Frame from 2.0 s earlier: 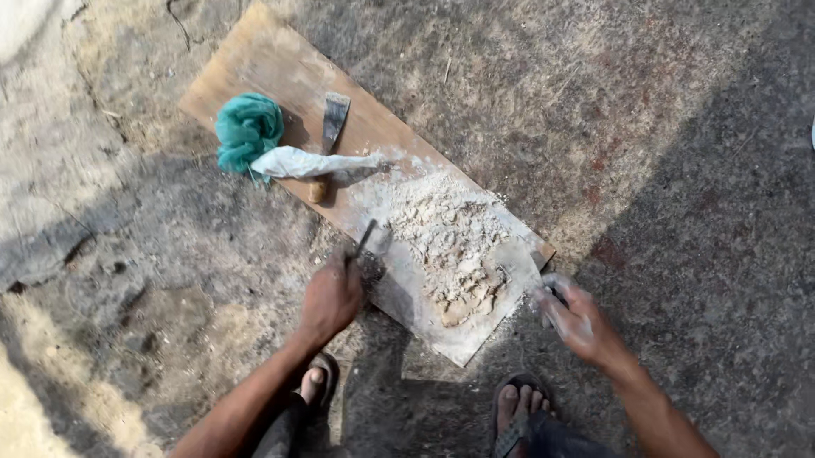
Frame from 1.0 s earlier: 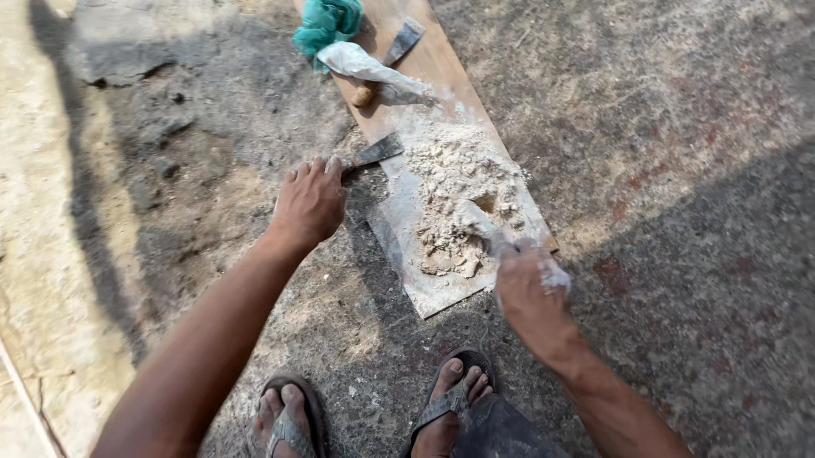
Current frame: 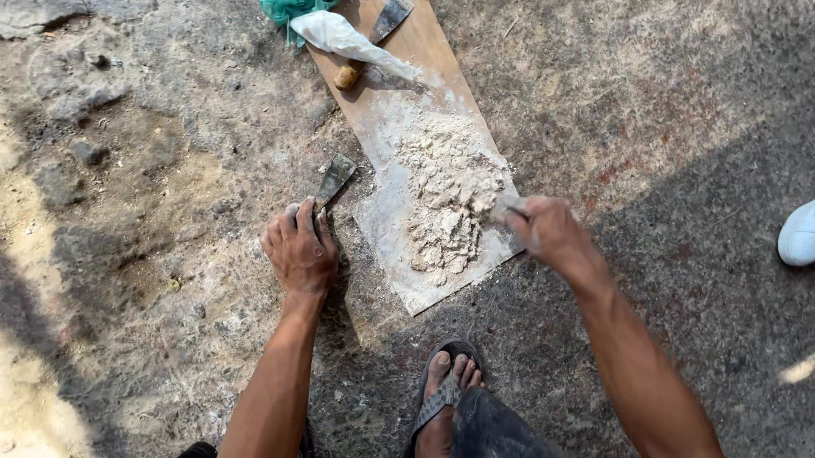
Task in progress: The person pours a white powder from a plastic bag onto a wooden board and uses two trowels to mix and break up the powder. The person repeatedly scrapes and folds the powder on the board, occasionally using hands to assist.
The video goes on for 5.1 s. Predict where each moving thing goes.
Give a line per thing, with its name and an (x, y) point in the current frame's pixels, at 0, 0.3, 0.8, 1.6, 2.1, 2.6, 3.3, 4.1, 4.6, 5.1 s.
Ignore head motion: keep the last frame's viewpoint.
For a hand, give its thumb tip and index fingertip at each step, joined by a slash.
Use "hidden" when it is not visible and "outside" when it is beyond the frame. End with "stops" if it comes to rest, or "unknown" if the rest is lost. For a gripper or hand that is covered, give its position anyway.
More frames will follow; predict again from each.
powder-coated putty knife with grey and yellow handle: (512, 209) (509, 228) (546, 191) (496, 231) (495, 224) (488, 229) (529, 285) (520, 303) (468, 275) (497, 248)
pile of white powder: (446, 197) (444, 198) (444, 201) (442, 198) (443, 198) (440, 203) (445, 199) (445, 199) (440, 197) (445, 176)
right hand: (502, 217)/(503, 212) (509, 242)/(507, 233) (557, 192)/(552, 187) (502, 252)/(487, 232) (514, 237)/(501, 227) (503, 242)/(487, 231) (533, 291)/(532, 278) (527, 322)/(522, 295) (462, 276)/(460, 269) (505, 245)/(501, 250)

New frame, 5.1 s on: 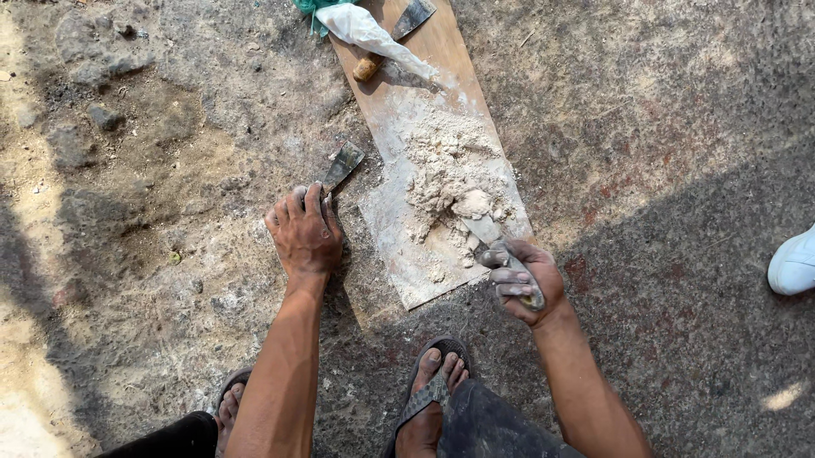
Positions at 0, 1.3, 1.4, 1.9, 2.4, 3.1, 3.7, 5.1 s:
powder-coated putty knife with grey and yellow handle: (499, 249) (475, 243) (460, 235) (461, 228) (445, 252) (458, 229) (454, 248) (522, 281)
pile of white powder: (453, 176) (456, 180) (458, 174) (456, 177) (457, 191) (457, 181) (458, 189) (455, 202)
left hand: (324, 217)/(316, 190) (326, 214)/(317, 189) (328, 214)/(318, 190) (327, 203)/(319, 189) stops
right hand: (507, 247)/(504, 251) (472, 273)/(476, 237) (453, 271)/(450, 244) (456, 273)/(460, 246) (452, 281)/(441, 253) (454, 267)/(464, 226) (445, 290)/(448, 280) (521, 284)/(513, 282)

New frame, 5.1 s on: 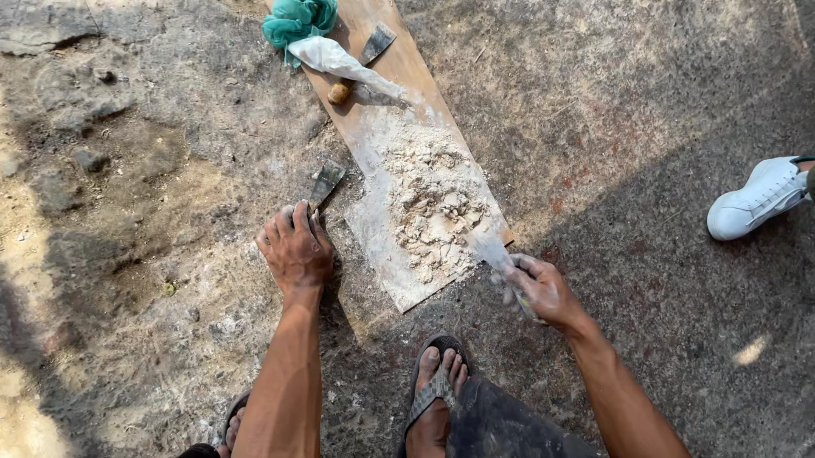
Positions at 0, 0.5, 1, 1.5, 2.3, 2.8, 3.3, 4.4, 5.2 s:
powder-coated putty knife with grey and yellow handle: (504, 267) (496, 282) (483, 255) (450, 233) (452, 236) (449, 237) (453, 230) (463, 220) (471, 252)
pile of white powder: (436, 204) (436, 204) (436, 188) (433, 180) (433, 184) (433, 188) (437, 192) (431, 195) (442, 194)
left hand: (312, 219)/(304, 206) (313, 221)/(303, 207) (313, 221)/(304, 206) (313, 220)/(306, 206) (313, 218)/(304, 202) (312, 211)/(304, 201) (315, 226)/(307, 205) (315, 215)/(306, 203) (460, 291)/(456, 273)
right hand: (504, 269)/(497, 270) (493, 277)/(495, 291) (476, 243)/(476, 250) (447, 273)/(447, 257) (451, 260)/(448, 244) (456, 266)/(445, 248) (463, 265)/(457, 254) (464, 243)/(452, 238) (471, 281)/(466, 245)

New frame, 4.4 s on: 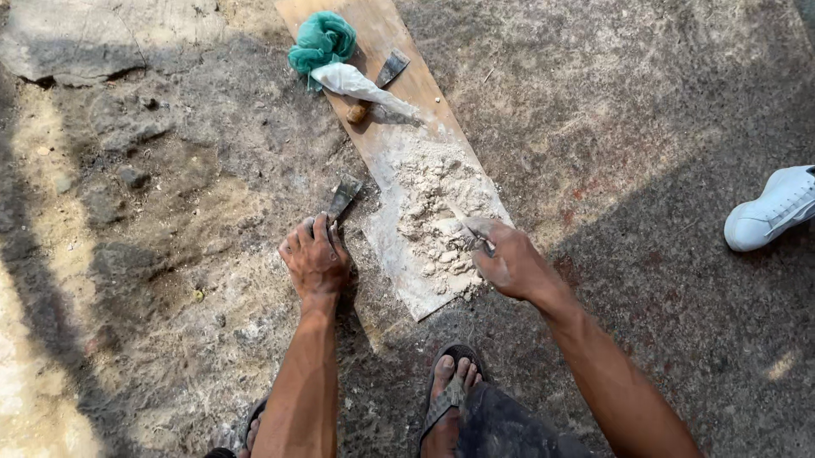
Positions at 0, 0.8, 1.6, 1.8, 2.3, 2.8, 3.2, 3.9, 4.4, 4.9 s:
powder-coated putty knife with grey and yellow handle: (472, 233) (481, 264) (538, 294) (528, 307) (493, 318) (516, 290) (517, 287) (492, 263) (514, 285) (503, 310)
dark scraper with wooden handle: (334, 214) hidden (394, 269) stops
left hand: (332, 231)/(324, 220) (471, 302)/(467, 285) (426, 302)/(412, 279) (454, 339)/(449, 320) (489, 329)/(463, 303) (466, 316)/(444, 288) (460, 300)/(441, 299) (453, 256)/(436, 263) (440, 291)/(428, 292) (444, 326)/(442, 319)
right hand: (473, 254)/(462, 250) (481, 292)/(476, 257) (545, 294)/(542, 299) (536, 306)/(533, 311) (500, 317)/(497, 323) (522, 295)/(524, 314) (528, 289)/(523, 290) (493, 268)/(498, 277) (523, 296)/(518, 286) (506, 322)/(510, 315)

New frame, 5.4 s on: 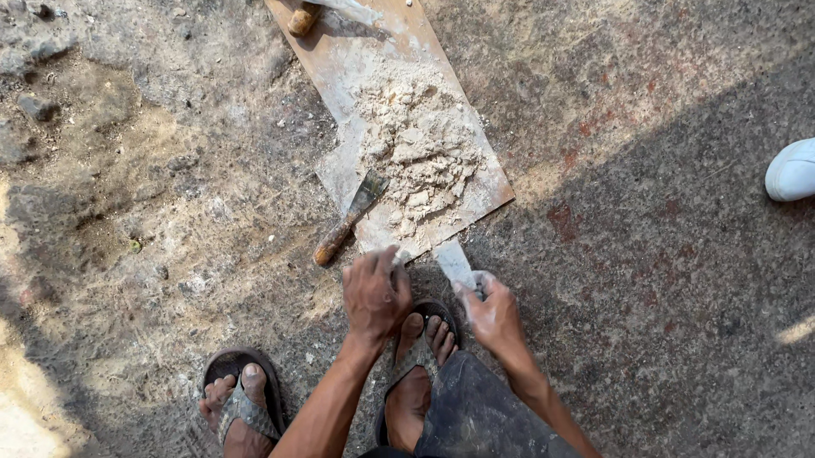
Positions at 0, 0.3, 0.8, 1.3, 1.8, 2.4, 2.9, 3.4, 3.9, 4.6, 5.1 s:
powder-coated putty knife with grey and yellow handle: (463, 275) (466, 274) (471, 264) (449, 257) (476, 244) (494, 268) (441, 201) (420, 220) (429, 221) (419, 206) (405, 198)
dark scraper with wooden handle: (350, 219) (350, 219) (350, 219) (356, 212) (356, 203) (324, 196) (337, 193) stops
left hand: (396, 266)/(398, 248) (392, 265)/(394, 251) (399, 264)/(400, 254) (363, 236)/(356, 222) (352, 228)/(346, 209) (287, 203)/(282, 195) (347, 220)/(328, 202) (338, 220)/(328, 199) stops
right hand: (454, 291)/(462, 291) (460, 294)/(471, 286) (472, 283)/(481, 276) (437, 229)/(432, 240) (460, 254)/(480, 227) (493, 257)/(494, 253) (429, 215)/(438, 197) (415, 265)/(414, 232) (440, 247)/(427, 216) (425, 239)/(421, 218) (417, 225)/(406, 200)

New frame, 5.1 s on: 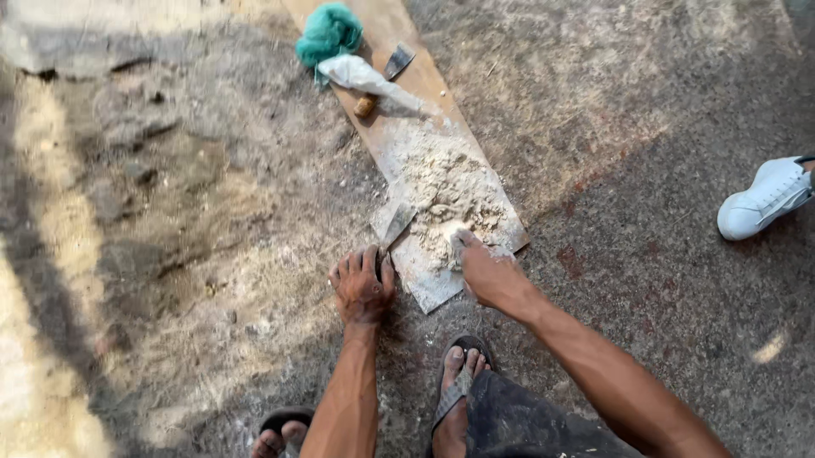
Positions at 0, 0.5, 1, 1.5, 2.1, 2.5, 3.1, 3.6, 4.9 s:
powder-coated putty knife with grey and yellow handle: (458, 242) (461, 230) (449, 224) (456, 228) (452, 204) (452, 206) (437, 224) (448, 228) (465, 225)
right hand: (472, 263)/(456, 244) (462, 263)/(473, 257) (449, 263)/(449, 246) (458, 264)/(460, 249) (454, 239)/(456, 233) (464, 233)/(457, 230) (446, 256)/(440, 244) (443, 269)/(452, 257) (480, 261)/(471, 243)

